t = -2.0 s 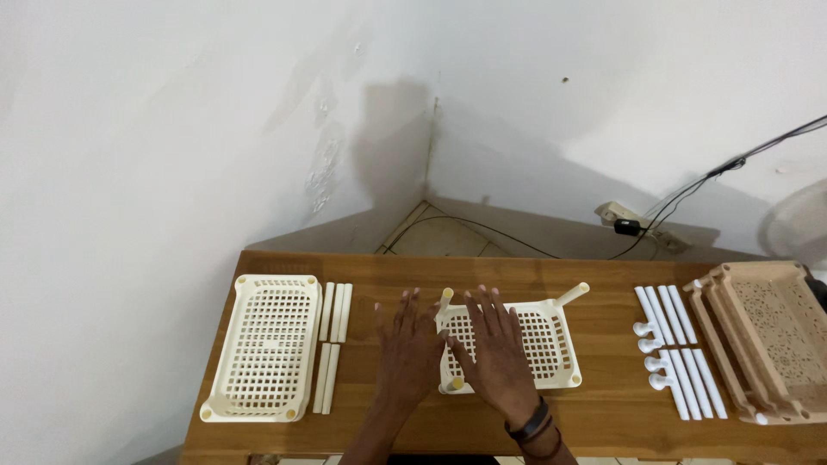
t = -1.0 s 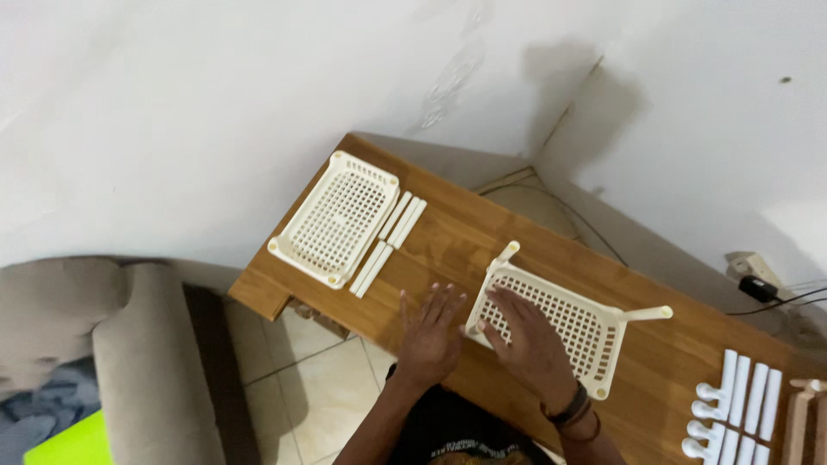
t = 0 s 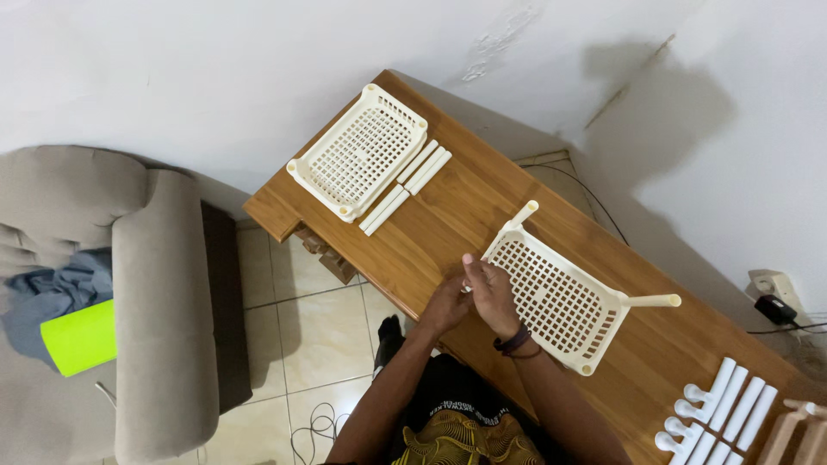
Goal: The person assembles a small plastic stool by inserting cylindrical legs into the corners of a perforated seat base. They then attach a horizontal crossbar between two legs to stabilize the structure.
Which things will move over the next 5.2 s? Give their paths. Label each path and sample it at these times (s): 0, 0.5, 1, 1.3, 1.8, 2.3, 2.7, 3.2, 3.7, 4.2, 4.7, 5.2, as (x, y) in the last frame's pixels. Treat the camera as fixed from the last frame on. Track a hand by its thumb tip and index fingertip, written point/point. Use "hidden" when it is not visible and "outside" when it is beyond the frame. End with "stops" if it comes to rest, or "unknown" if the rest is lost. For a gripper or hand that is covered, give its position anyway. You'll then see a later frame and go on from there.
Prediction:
cream perforated base with two legs attached: (550, 300) (542, 296) (540, 290) (538, 298) (529, 297) (535, 301) (535, 301) (541, 303) (534, 314) (521, 319) (523, 336) (520, 323)
right hand: (470, 260)/(471, 289) (467, 255)/(480, 285) (463, 260)/(476, 284) (476, 263)/(470, 285) (462, 265)/(488, 283) (479, 260)/(471, 282) (481, 251)/(490, 284) (460, 260)/(474, 282) (474, 289)/(478, 275) (473, 291)/(488, 280) (491, 296)/(491, 276) (478, 291)/(490, 288)

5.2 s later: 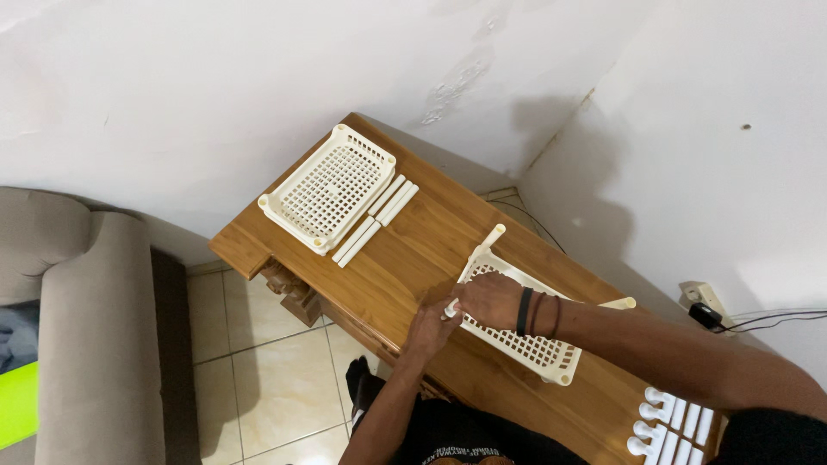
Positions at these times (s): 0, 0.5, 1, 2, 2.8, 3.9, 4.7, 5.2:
cream cylindrical plastic leg: (452, 307) (452, 305) (451, 309) (452, 306) (453, 305) (454, 309) (480, 296) (484, 306)
left hand: (463, 313)/(459, 298) (462, 311)/(455, 294) (461, 316)/(456, 295) (461, 313)/(456, 293) (462, 314)/(456, 293) (467, 312)/(456, 290) (471, 319)/(465, 302) (478, 326)/(471, 314)
right hand: (456, 305)/(467, 302) (463, 306)/(464, 297) (455, 308)/(469, 309) (464, 308)/(467, 295) (462, 311)/(466, 298) (464, 313)/(457, 290) (485, 294)/(482, 272) (492, 306)/(496, 289)

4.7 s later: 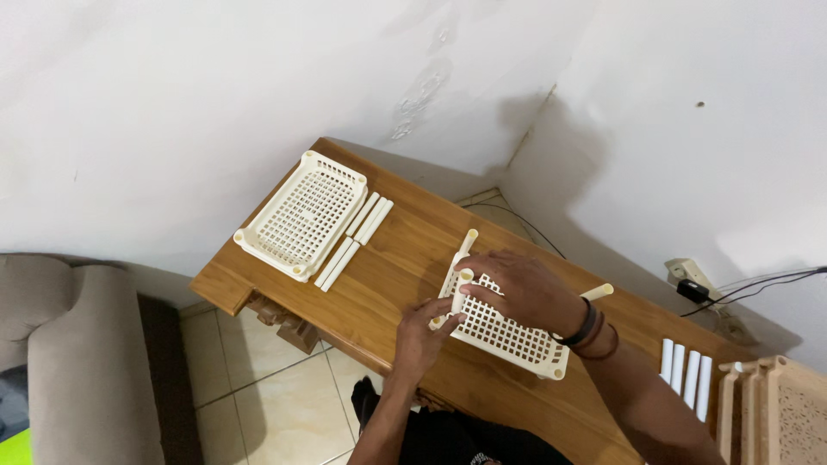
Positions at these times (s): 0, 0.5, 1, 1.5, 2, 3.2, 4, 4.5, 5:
cream cylindrical plastic leg: (461, 292) (467, 301) (464, 294) (463, 296) (479, 312) (513, 328) (498, 325) (525, 334) (532, 330)
left hand: (461, 317)/(453, 302) (467, 322)/(461, 312) (461, 319)/(456, 309) (447, 321)/(447, 312) (439, 305)/(442, 290) (483, 320)/(484, 303) (513, 339)/(523, 313) (520, 344)/(539, 318) (491, 321)/(491, 307)
right hand: (465, 288)/(461, 268) (474, 300)/(476, 283) (468, 291)/(475, 274) (477, 288)/(486, 274) (521, 339)/(525, 323) (556, 358)/(557, 341) (512, 347)/(506, 333) (534, 346)/(540, 329) (576, 360)/(573, 343)

